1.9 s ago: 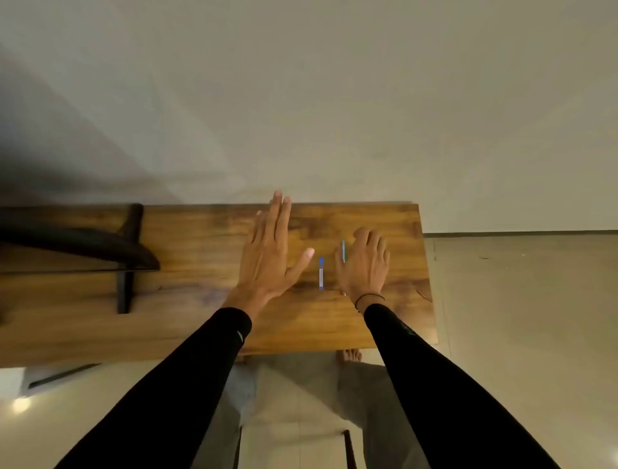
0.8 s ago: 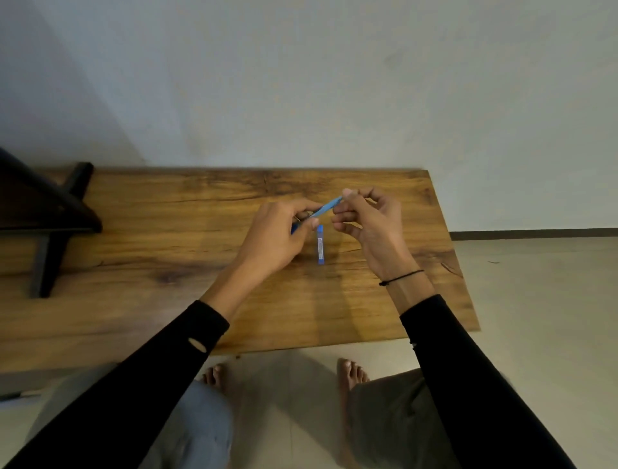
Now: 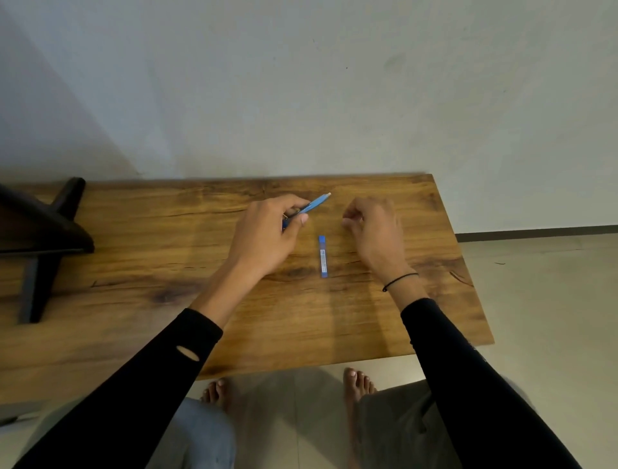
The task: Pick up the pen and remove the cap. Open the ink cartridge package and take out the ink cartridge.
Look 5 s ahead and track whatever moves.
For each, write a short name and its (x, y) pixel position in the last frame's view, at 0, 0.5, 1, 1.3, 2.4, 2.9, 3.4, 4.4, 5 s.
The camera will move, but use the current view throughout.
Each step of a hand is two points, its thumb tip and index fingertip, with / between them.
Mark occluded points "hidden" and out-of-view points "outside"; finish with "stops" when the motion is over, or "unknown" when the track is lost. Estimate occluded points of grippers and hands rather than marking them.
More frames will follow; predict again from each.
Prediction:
blue mechanical pen: (301, 211) (303, 213) (307, 215) (304, 219) (290, 225) hidden hidden hidden hidden
translucent purple refill case with white label: (323, 259) (323, 259) (323, 259) (323, 259) (321, 259) (304, 227) (306, 233) (332, 221) (331, 217)
small blue refill case cap: (322, 238) (322, 238) (322, 238) (322, 238) (315, 240) (313, 206) (320, 212) (329, 247) (329, 247)
left hand: (306, 212)/(309, 198) (307, 214)/(311, 200) (311, 216)/(317, 200) (309, 218)/(313, 203) (299, 217)/(289, 213) (309, 215)/(313, 217) (315, 218)/(319, 224) (344, 221)/(352, 211) (344, 224)/(354, 206)
right hand: (348, 221)/(346, 220) (346, 199)/(343, 199) (342, 203)/(340, 206) (365, 200)/(370, 216) (313, 246)/(331, 254) (322, 215)/(320, 216) (325, 206)/(324, 213) (395, 184)/(343, 173) (411, 179)/(348, 166)

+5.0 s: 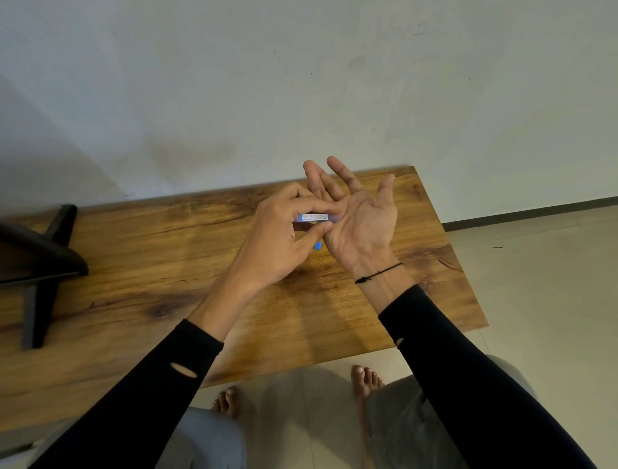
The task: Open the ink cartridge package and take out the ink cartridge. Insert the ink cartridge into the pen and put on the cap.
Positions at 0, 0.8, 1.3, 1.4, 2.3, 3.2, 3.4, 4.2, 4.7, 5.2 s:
blue mechanical pen: hidden (292, 217) (292, 217) hidden hidden (277, 233) (279, 226) (293, 209) stops
translucent purple refill case with white label: (315, 218) (302, 245) (309, 266) stops
left hand: (327, 223)/(335, 205) (317, 250)/(321, 243) (329, 262)/(323, 247) (321, 236)/(320, 229) (304, 198)/(305, 201) (285, 230)/(271, 220) (278, 222)/(275, 222) (290, 209)/(288, 206) stops
right hand: (389, 172)/(328, 167) (406, 163)/(343, 155) (408, 161)/(345, 156) (406, 160)/(343, 156) (338, 174)/(318, 175) (320, 192)/(320, 191) (322, 193)/(320, 194) (319, 189)/(319, 189) (319, 189)/(318, 189) (311, 198)/(311, 192)

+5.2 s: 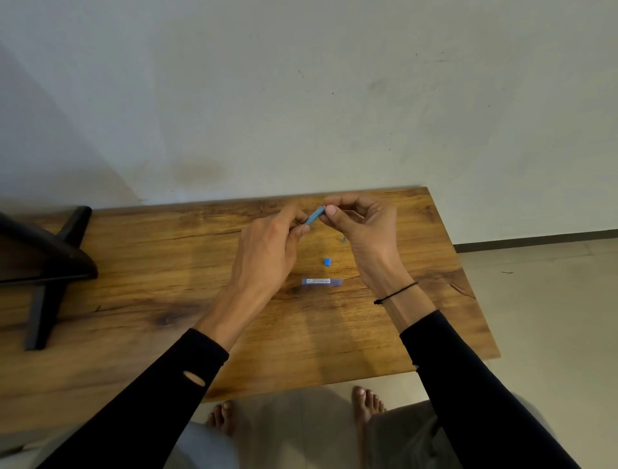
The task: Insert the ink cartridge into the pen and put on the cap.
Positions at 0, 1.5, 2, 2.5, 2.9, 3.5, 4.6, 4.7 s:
blue mechanical pen: (309, 221) (312, 229) (312, 232) (304, 223) (300, 226) (306, 230) (461, 68) (534, 28)
small clear blue pen cap: (344, 239) hidden hidden hidden hidden (326, 224) outside outside
left hand: (306, 220)/(304, 217) (310, 228)/(308, 222) (311, 230)/(308, 224) (301, 222)/(299, 218) (298, 225)/(296, 221) (303, 228)/(301, 223) (261, 156)/(274, 123) (239, 136)/(250, 117)
right hand: (328, 211)/(329, 206) (342, 215)/(352, 195) (338, 220)/(346, 203) (348, 224)/(342, 199) (348, 238)/(341, 237) (329, 227)/(327, 220) outside/(492, 70) outside/(573, 47)

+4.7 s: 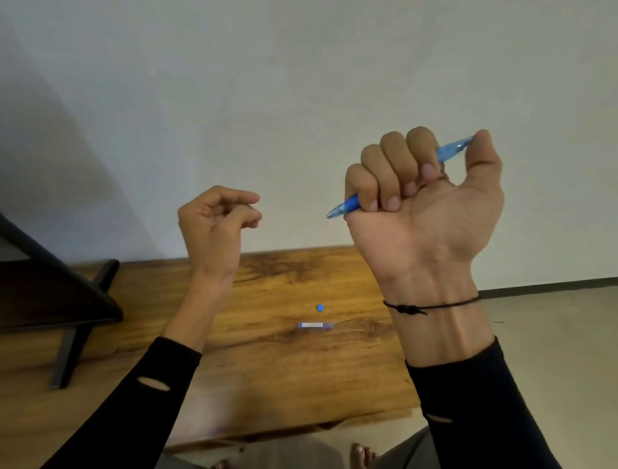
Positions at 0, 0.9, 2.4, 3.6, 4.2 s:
blue mechanical pen: (401, 177) (443, 166) (333, 232) (341, 297) hidden
translucent purple refill case with white label: (315, 325) (315, 325) (315, 325) (313, 322) (299, 306)
small clear blue pen cap: (467, 141) (512, 135) (339, 191) (340, 279) hidden
left hand: (251, 211)/(259, 199) (265, 209)/(271, 200) (343, 259)/(342, 252) (315, 319)/(311, 317) (301, 306)/(295, 304)
right hand: (461, 134)/(426, 182) (503, 128)/(474, 179) (336, 207)/(334, 214) (337, 290)/(336, 279) (321, 301)/(322, 299)

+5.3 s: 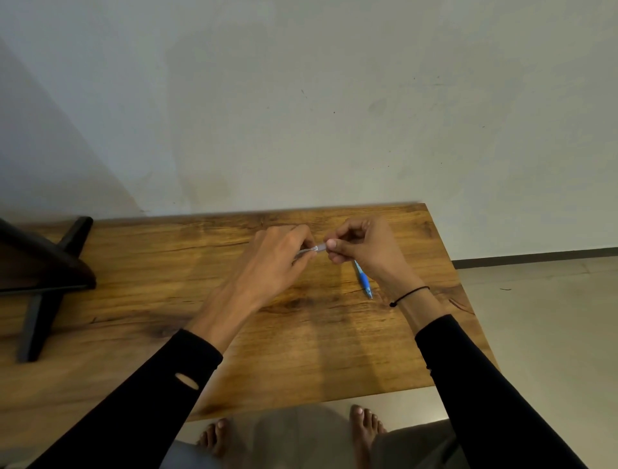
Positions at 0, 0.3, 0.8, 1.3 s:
translucent purple refill case with white label: (309, 250) (309, 245) (329, 281) (330, 281)
small blue refill case cap: hidden (314, 224) (325, 262) (325, 261)
left hand: (315, 249)/(313, 242) (315, 241)/(311, 240) (304, 238)/(299, 242) (290, 265)/(288, 255)
right hand: (327, 245)/(328, 242) (310, 255)/(310, 221) (326, 304)/(321, 255) (330, 304)/(327, 248)

